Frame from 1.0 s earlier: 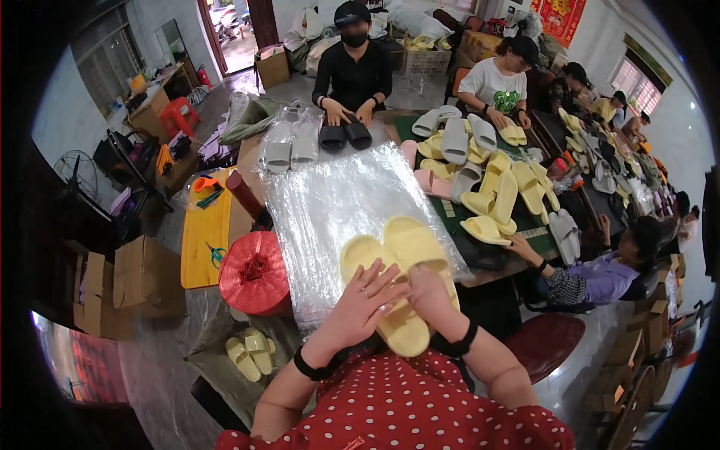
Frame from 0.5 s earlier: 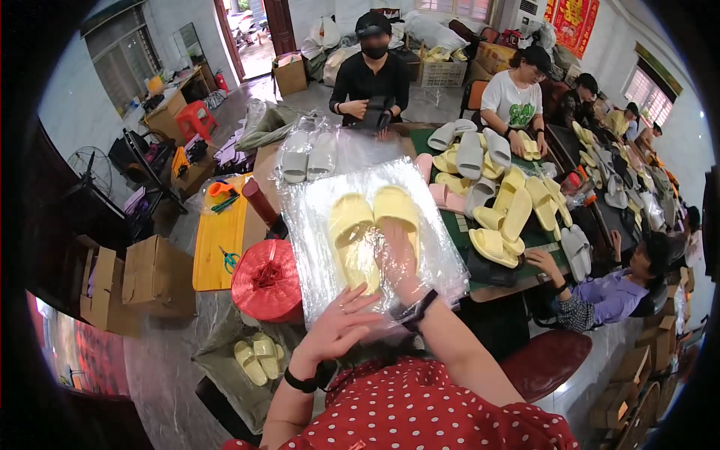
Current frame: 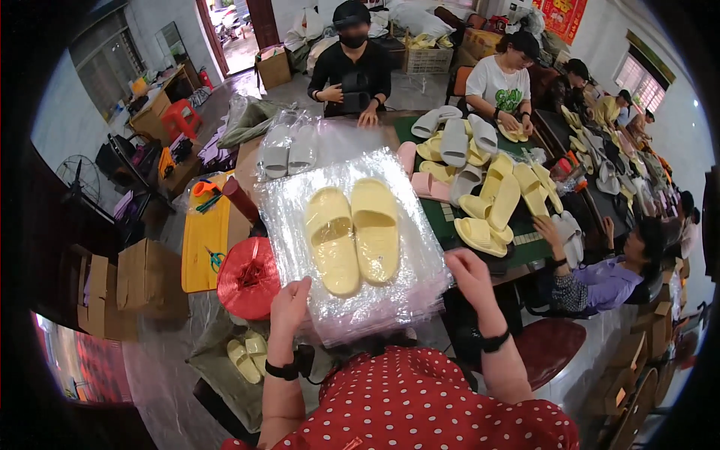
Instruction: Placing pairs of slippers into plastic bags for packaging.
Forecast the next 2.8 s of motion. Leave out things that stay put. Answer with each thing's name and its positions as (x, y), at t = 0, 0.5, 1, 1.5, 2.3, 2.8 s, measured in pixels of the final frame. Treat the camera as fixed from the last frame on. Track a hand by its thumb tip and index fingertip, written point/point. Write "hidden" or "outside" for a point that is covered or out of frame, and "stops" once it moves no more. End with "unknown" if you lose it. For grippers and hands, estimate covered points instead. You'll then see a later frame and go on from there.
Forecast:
pair of yellow slippers: (353, 234) (356, 235) (357, 213) (361, 232) (341, 223) (199, 330)
clear plastic bag: (353, 234) (351, 239) (353, 223) (352, 238) (340, 230) (198, 333)
left hand: (306, 281)/(305, 285) (308, 295)/(315, 295) (317, 291)/(321, 287) (343, 276)/(325, 277) (345, 288)/(343, 267) (232, 360)/(223, 355)
right hand: (449, 261)/(447, 261) (426, 258)/(422, 258) (430, 246)/(428, 245) (402, 260)/(423, 256) (375, 269)/(390, 247) (385, 268)/(386, 249)

